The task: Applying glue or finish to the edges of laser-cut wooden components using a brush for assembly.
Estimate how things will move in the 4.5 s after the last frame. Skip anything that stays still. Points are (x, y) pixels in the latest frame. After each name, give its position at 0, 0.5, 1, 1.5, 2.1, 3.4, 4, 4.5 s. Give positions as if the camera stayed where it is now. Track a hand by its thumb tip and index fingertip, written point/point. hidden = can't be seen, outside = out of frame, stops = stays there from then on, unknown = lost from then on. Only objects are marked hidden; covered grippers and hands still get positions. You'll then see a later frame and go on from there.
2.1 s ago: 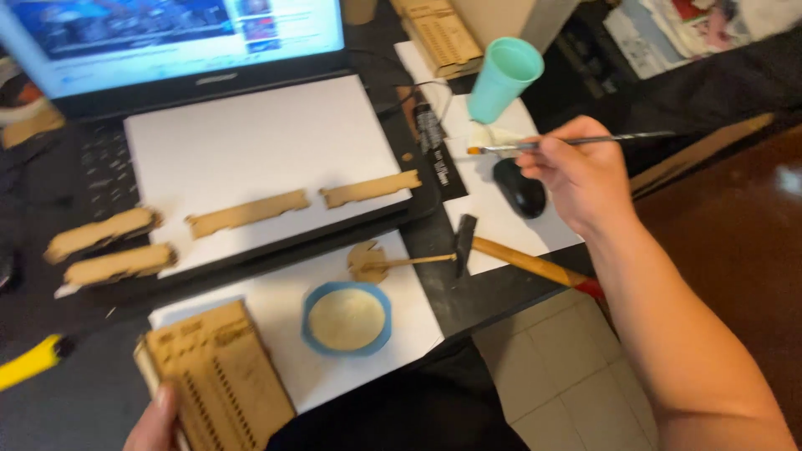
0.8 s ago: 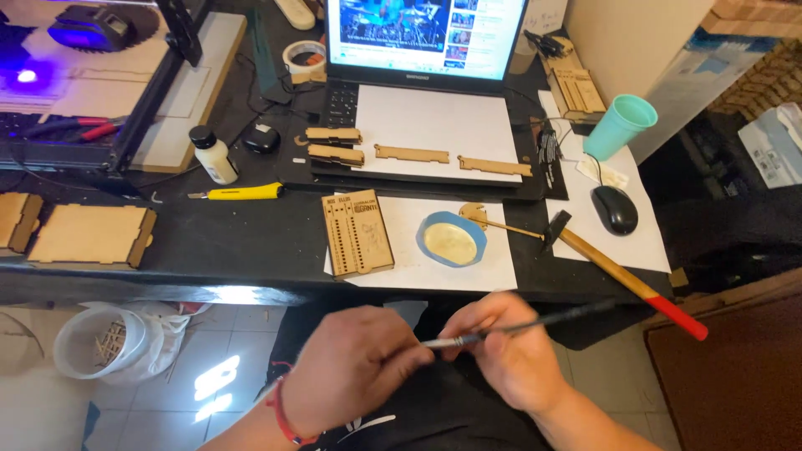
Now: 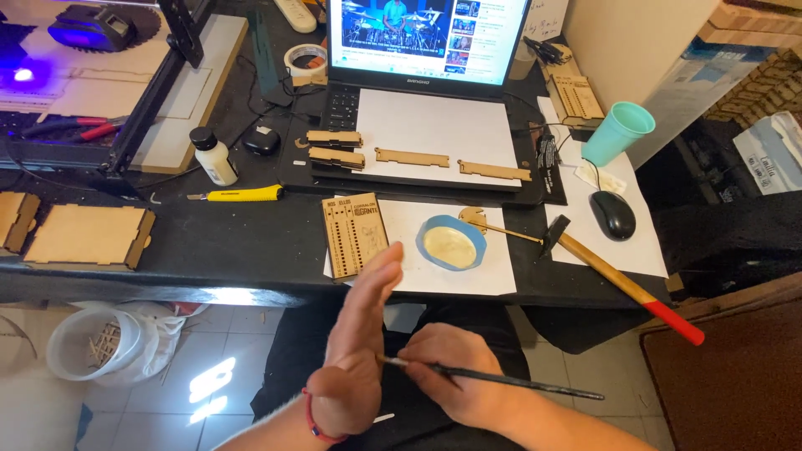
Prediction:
black-handled paintbrush: (489, 377) (489, 371) (506, 389) (484, 393) (490, 396) (480, 397) (488, 386) (482, 390)
left hand: (308, 379)/(395, 271) (363, 366)/(411, 280) (419, 387)/(408, 376) (391, 402)/(380, 406) (370, 393)/(379, 393) (401, 428)/(359, 427) (387, 406)/(379, 406) (381, 405)/(384, 403)
right hand: (409, 366)/(401, 360) (418, 369)/(403, 375) (435, 381)/(419, 380) (415, 396)/(402, 391) (417, 397)/(406, 393) (409, 410)/(397, 406) (424, 393)/(408, 392) (411, 397)/(399, 394)

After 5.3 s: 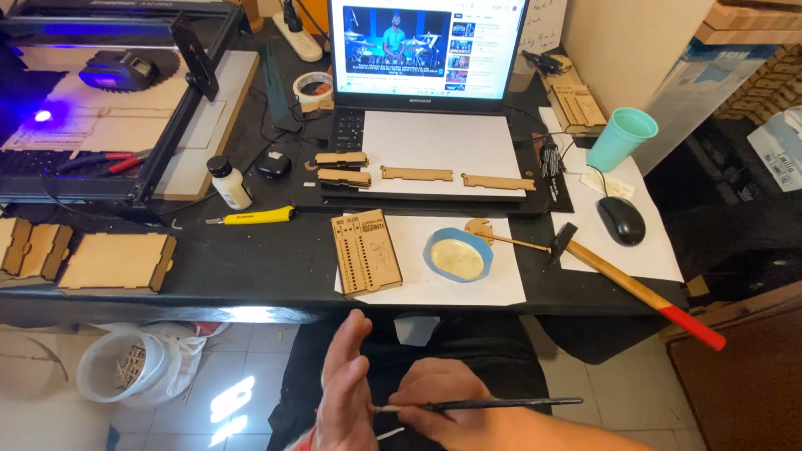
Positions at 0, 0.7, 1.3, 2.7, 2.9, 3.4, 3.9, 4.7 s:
black-handled paintbrush: (476, 405) (479, 417) (472, 410) (479, 403) (485, 400) (486, 402) (468, 393) (478, 376)
left hand: (367, 425)/(365, 365) (378, 429)/(367, 368) (336, 438)/(346, 343) (369, 427)/(374, 359) (371, 388)/(361, 348) (305, 392)/(333, 410) (318, 433)/(350, 299) (404, 413)/(384, 332)
right hand: (393, 415)/(389, 406) (395, 417)/(386, 405) (398, 428)/(392, 422) (403, 412)/(394, 400) (413, 403)/(402, 395) (415, 403)/(402, 394) (393, 423)/(355, 335) (454, 403)/(433, 446)

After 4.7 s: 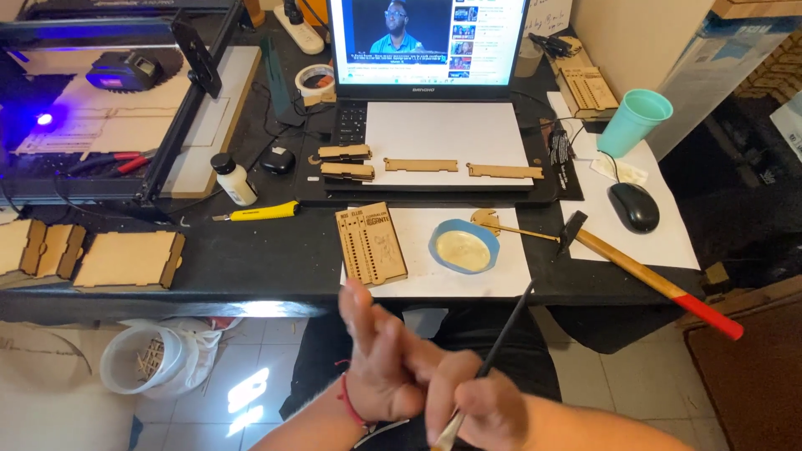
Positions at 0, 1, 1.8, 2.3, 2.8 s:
black-handled paintbrush: (484, 370) (580, 312) (607, 285) (588, 328) (567, 340)
left hand: (410, 406)/(388, 325) (400, 340)/(363, 358) (460, 280)/(425, 280) (271, 340)/(268, 365) (232, 397)/(233, 401)
right hand: (459, 397)/(438, 439) (527, 273)/(514, 262) (560, 263)/(549, 261) (544, 313)/(533, 312) (522, 327)/(509, 326)

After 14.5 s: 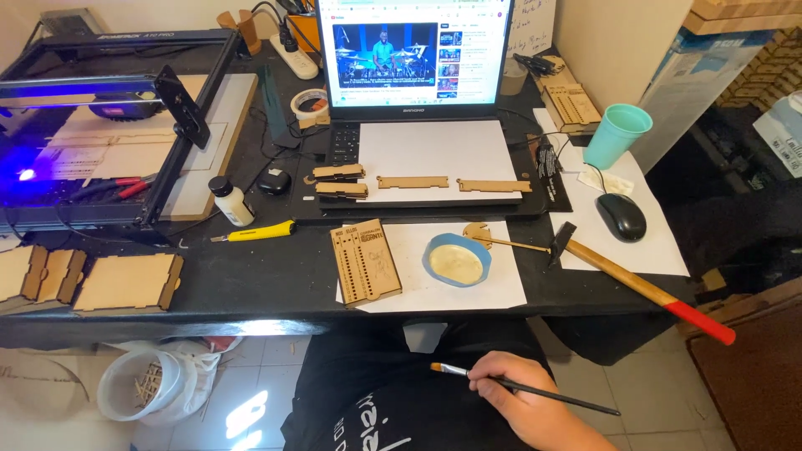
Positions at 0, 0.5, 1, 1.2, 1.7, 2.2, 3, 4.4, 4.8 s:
black-handled paintbrush: (524, 388) (520, 391) (520, 393) (526, 386) (575, 311) (399, 291) (479, 337) (485, 323) (566, 278)
engraved wooden scoreboard box: (366, 263) (366, 263) (366, 263) (366, 263) (366, 263) (359, 258) (402, 296) (412, 274) (352, 248)
right hand: (476, 379)/(468, 379) (471, 382)/(463, 381) (472, 385)/(464, 386) (481, 374)/(472, 375) (547, 298)/(534, 289) (371, 309)/(382, 288) (445, 323)/(464, 319) (450, 309)/(472, 305) (542, 260)/(530, 237)

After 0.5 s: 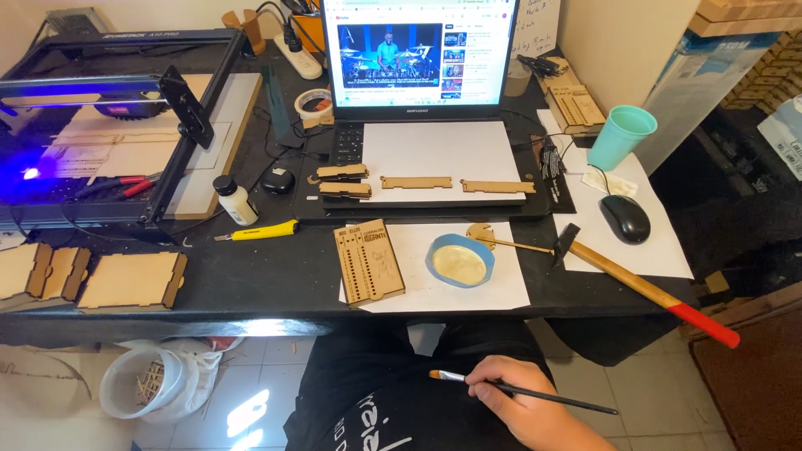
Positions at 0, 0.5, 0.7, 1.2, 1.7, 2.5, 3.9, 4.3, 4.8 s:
black-handled paintbrush: (523, 392) (523, 394) (528, 387) (578, 313) (401, 291) (482, 338) (487, 324) (569, 279) (555, 272)
engraved wooden scoreboard box: (370, 263) (370, 263) (370, 263) (370, 263) (362, 258) (405, 297) (415, 274) (355, 248) (378, 261)
right hand: (473, 383)/(465, 382) (474, 386)/(466, 387) (483, 375)/(475, 376) (550, 299)/(537, 290) (373, 309)/(384, 288) (448, 324)/(466, 320) (453, 310)/(475, 306) (545, 261)/(533, 239) (523, 264)/(511, 264)

